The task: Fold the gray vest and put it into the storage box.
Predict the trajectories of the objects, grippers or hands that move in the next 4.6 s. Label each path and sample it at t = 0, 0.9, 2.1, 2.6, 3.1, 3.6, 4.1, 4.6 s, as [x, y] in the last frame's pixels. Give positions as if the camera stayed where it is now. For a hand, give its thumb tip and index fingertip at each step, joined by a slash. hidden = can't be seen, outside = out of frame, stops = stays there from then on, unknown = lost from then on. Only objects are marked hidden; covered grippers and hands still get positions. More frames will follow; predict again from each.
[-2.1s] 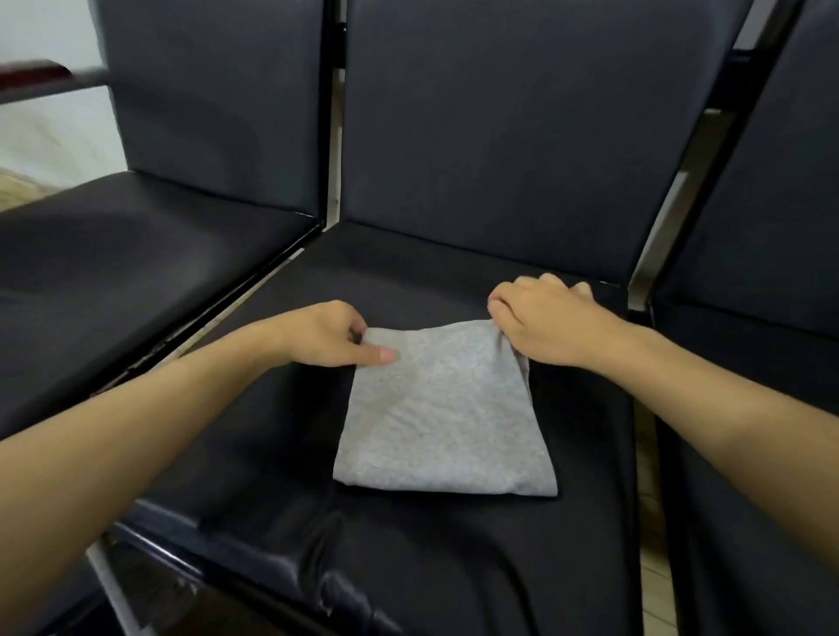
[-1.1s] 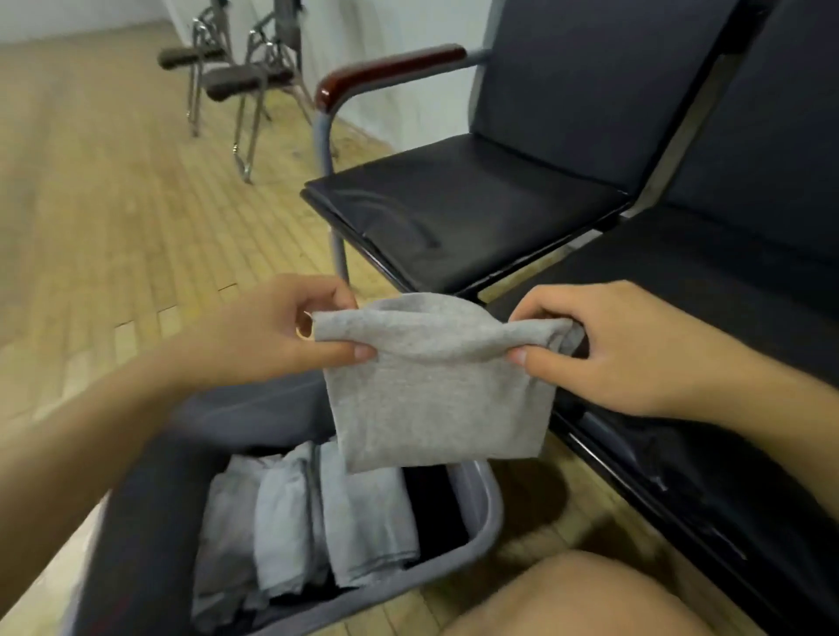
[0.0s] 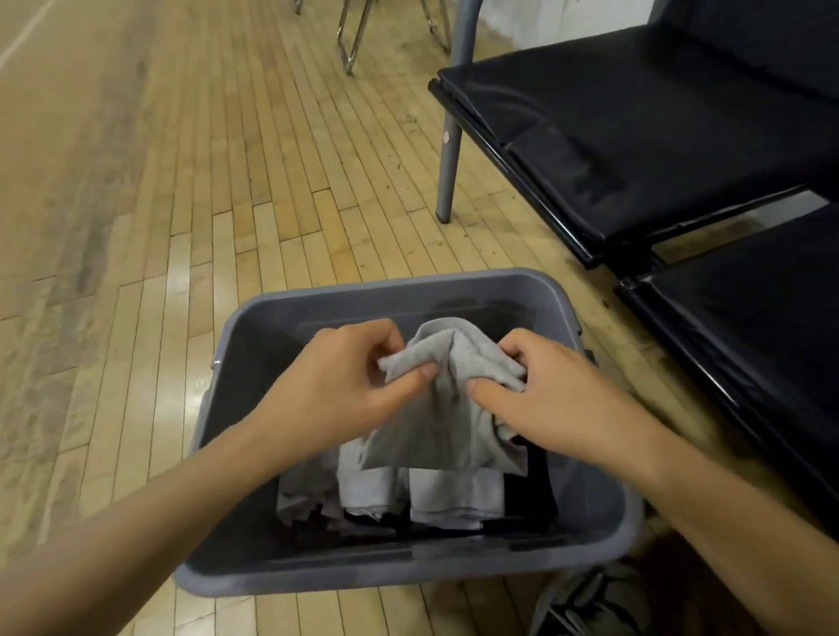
folded gray vest: [443, 397] [485, 338] [488, 283] [484, 303] [473, 274] [448, 326] [411, 414] [507, 438]
left hand: [434, 366]/[397, 380] [462, 288]/[446, 295] [445, 214]/[407, 246] [399, 250]/[420, 248] [396, 216]/[414, 230] [349, 301]/[371, 296] [345, 458]/[340, 407] [498, 503]/[474, 452]
right hand: [466, 376]/[486, 372] [566, 405]/[555, 345] [554, 340]/[531, 332] [594, 318]/[552, 360] [571, 350]/[542, 319] [551, 364]/[535, 343] [465, 395]/[467, 380] [506, 363]/[480, 348]

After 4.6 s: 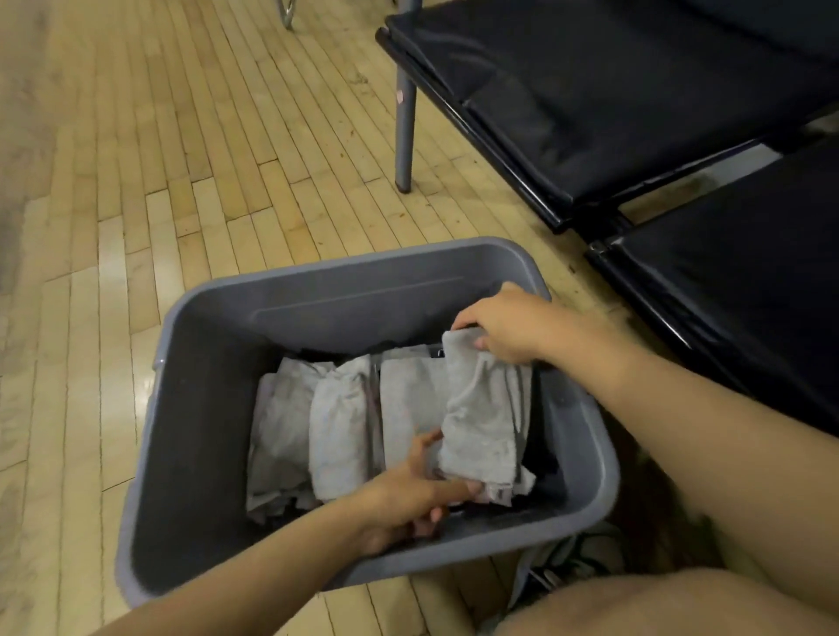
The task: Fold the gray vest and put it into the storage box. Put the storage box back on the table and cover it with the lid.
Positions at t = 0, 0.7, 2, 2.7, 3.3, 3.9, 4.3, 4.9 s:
folded gray vest: [484, 416] [507, 445] [498, 447] [466, 480] [672, 343] hidden hidden hidden
gray plastic storage box: [363, 420] [363, 420] [378, 426] [319, 469] [255, 350] hidden hidden hidden
left hand: [478, 483]/[451, 432] [472, 472]/[489, 444] [202, 433]/[158, 398] [86, 445]/[84, 429] outside unknown
right hand: [478, 338]/[451, 325] [513, 403]/[491, 383] [524, 394]/[568, 342] [515, 400]/[540, 396] outside unknown

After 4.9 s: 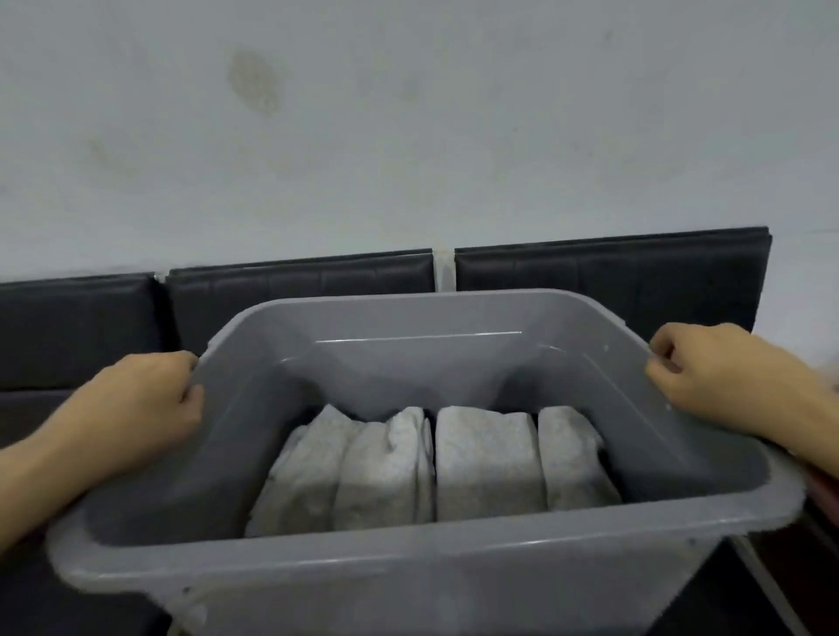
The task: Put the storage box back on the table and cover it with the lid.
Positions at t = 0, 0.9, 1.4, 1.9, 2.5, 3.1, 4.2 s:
gray plastic storage box: [426, 466] outside hidden outside outside outside outside
left hand: [190, 391]/[185, 395] outside outside outside outside outside outside

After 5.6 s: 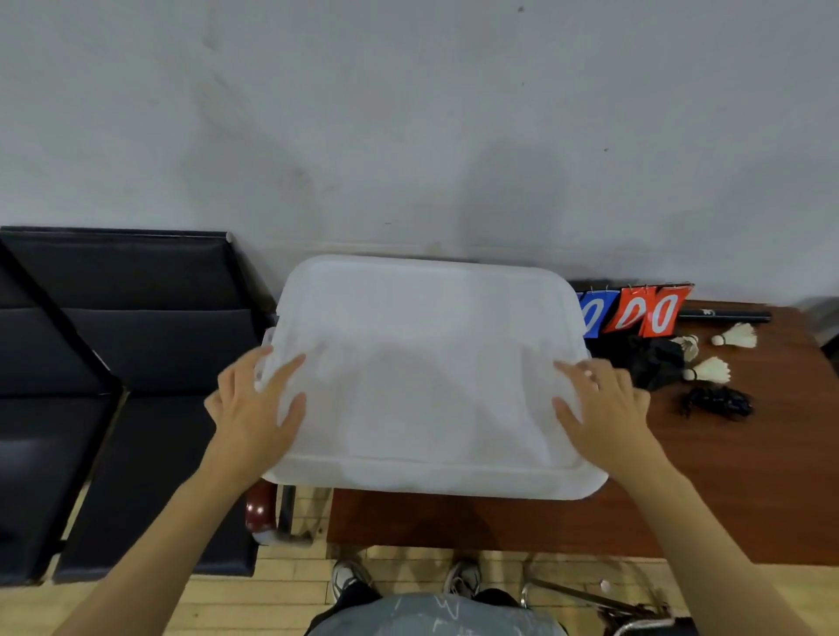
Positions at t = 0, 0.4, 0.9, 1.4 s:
left hand: [299, 400]/[299, 358] [287, 356]/[273, 332] [288, 351]/[275, 328] [283, 353]/[262, 327]
right hand: [558, 399]/[558, 364] [571, 364]/[582, 335] [574, 362]/[619, 333] [575, 359]/[587, 378]

